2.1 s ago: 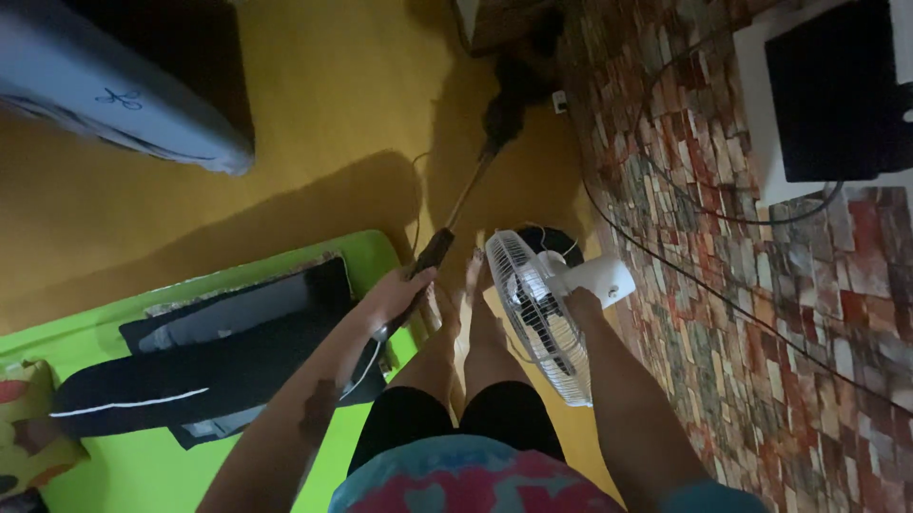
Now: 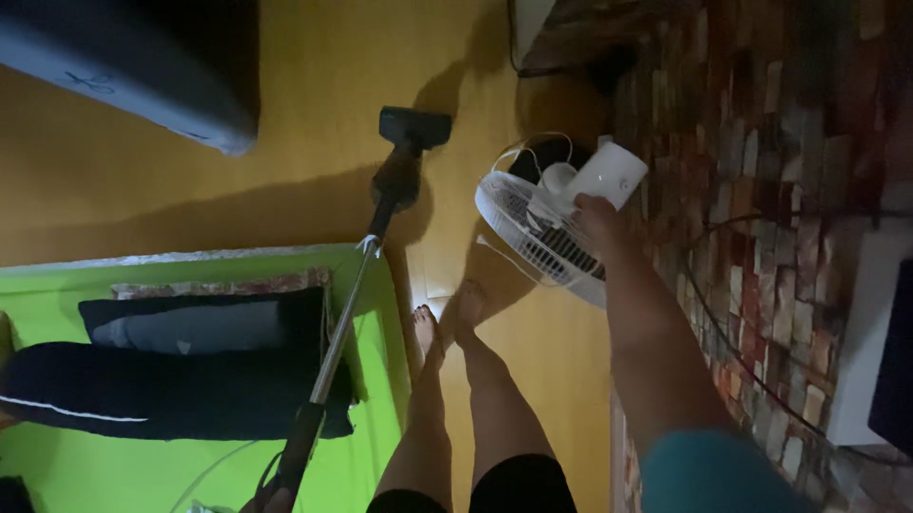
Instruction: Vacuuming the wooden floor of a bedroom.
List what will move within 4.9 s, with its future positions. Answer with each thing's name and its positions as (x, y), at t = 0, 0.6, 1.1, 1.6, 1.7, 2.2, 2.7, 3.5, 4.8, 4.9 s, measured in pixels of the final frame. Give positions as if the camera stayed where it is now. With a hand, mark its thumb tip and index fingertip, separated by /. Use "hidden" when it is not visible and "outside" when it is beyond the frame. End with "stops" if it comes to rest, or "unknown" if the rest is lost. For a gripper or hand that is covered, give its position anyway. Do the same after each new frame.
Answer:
black stick vacuum cleaner: hidden hidden hidden (370, 251) (371, 257) (401, 215) (334, 124) outside (453, 23) outside
white electric fan: (559, 214) (536, 202) (552, 207) (549, 194) stops
gray vacuum power cord: (221, 462) (221, 462) (221, 462) (221, 462) (221, 462) outside (9, 204) (185, 214) (233, 190) (238, 194)
right hand: (574, 198)/(570, 210) (553, 203)/(554, 189) (572, 203)/(573, 197) (565, 188)/(578, 175) (569, 179)/(580, 162) (435, 315)/(438, 322) (393, 245)/(402, 223) (346, 37)/(363, 67) (509, 143)/(508, 126) (486, 82)/(484, 86)

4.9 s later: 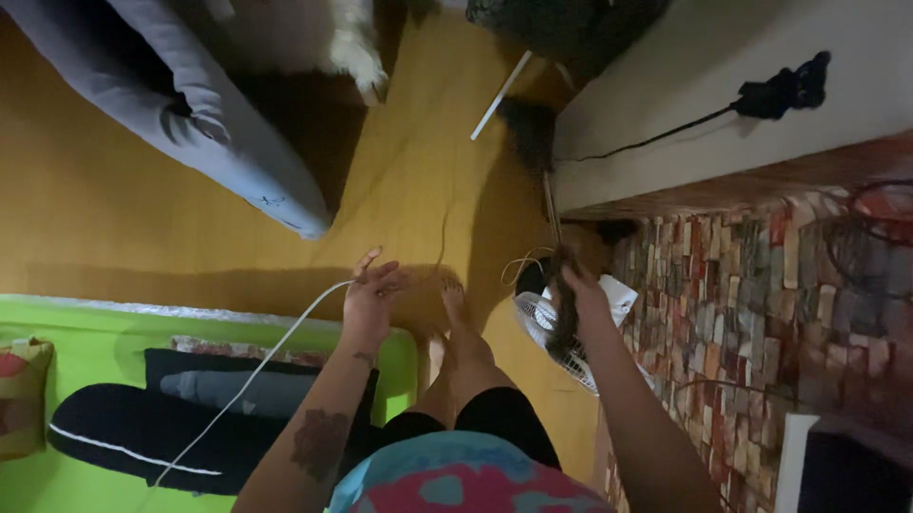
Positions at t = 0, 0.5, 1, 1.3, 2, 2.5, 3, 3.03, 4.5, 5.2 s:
black stick vacuum cleaner: (551, 207) (549, 212) (455, 253) (402, 213) (400, 323) (214, 325) (89, 295) (81, 293) outside outside
gray vacuum power cord: (340, 285) (327, 317) (301, 336) (253, 362) outside (49, 468) (56, 403) (57, 401) outside outside
left hand: (384, 274)/(377, 251) (366, 300)/(344, 286) (291, 322)/(312, 301) (309, 357)/(253, 357) outside outside outside outside outside outside
right hand: (565, 268)/(559, 265) (573, 290)/(567, 289) (542, 332)/(537, 301) (454, 257)/(466, 259) (508, 345)/(493, 324) (269, 343)/(284, 332) (156, 293)/(164, 290) (153, 292)/(160, 287) outside outside

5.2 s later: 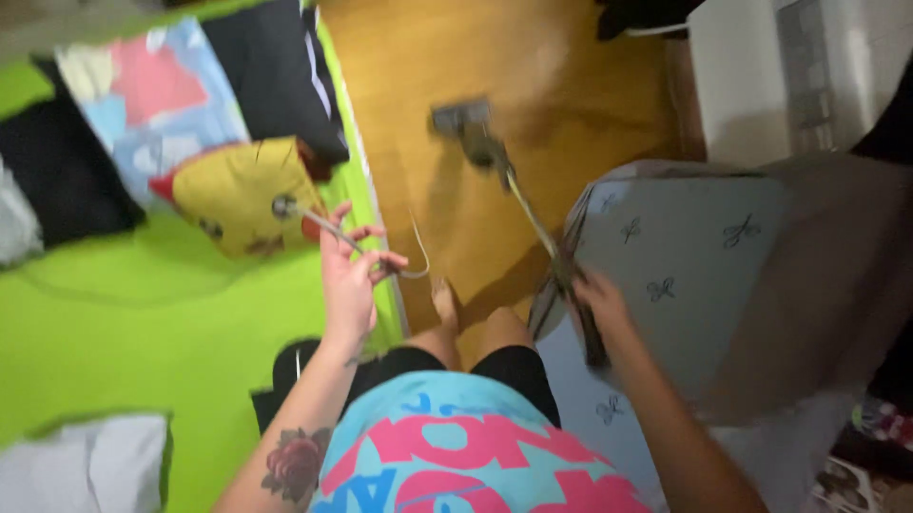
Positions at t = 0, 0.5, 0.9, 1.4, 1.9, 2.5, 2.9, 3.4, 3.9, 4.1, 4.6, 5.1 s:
black stick vacuum cleaner: (519, 195) (576, 74) (610, 34) (700, 117) (667, 74) (646, 86) (551, 70) outside outside (659, 14) outside outside
gray vacuum power cord: (342, 237) (438, 123) (445, 76) outside outside outside outside outside outside outside outside outside
left hand: (378, 254)/(347, 206) (454, 127)/(426, 83) (468, 85)/(435, 42) outside outside outside outside outside outside outside outside outside
right hand: (579, 280)/(576, 269) (594, 151)/(591, 148) (651, 114)/(640, 128) (722, 182)/(697, 187) (639, 117)/(622, 123) (619, 123)/(602, 126) (538, 143)/(545, 157) outside (644, 11)/(638, 18) (666, 86)/(653, 99) outside/(671, 8) outside

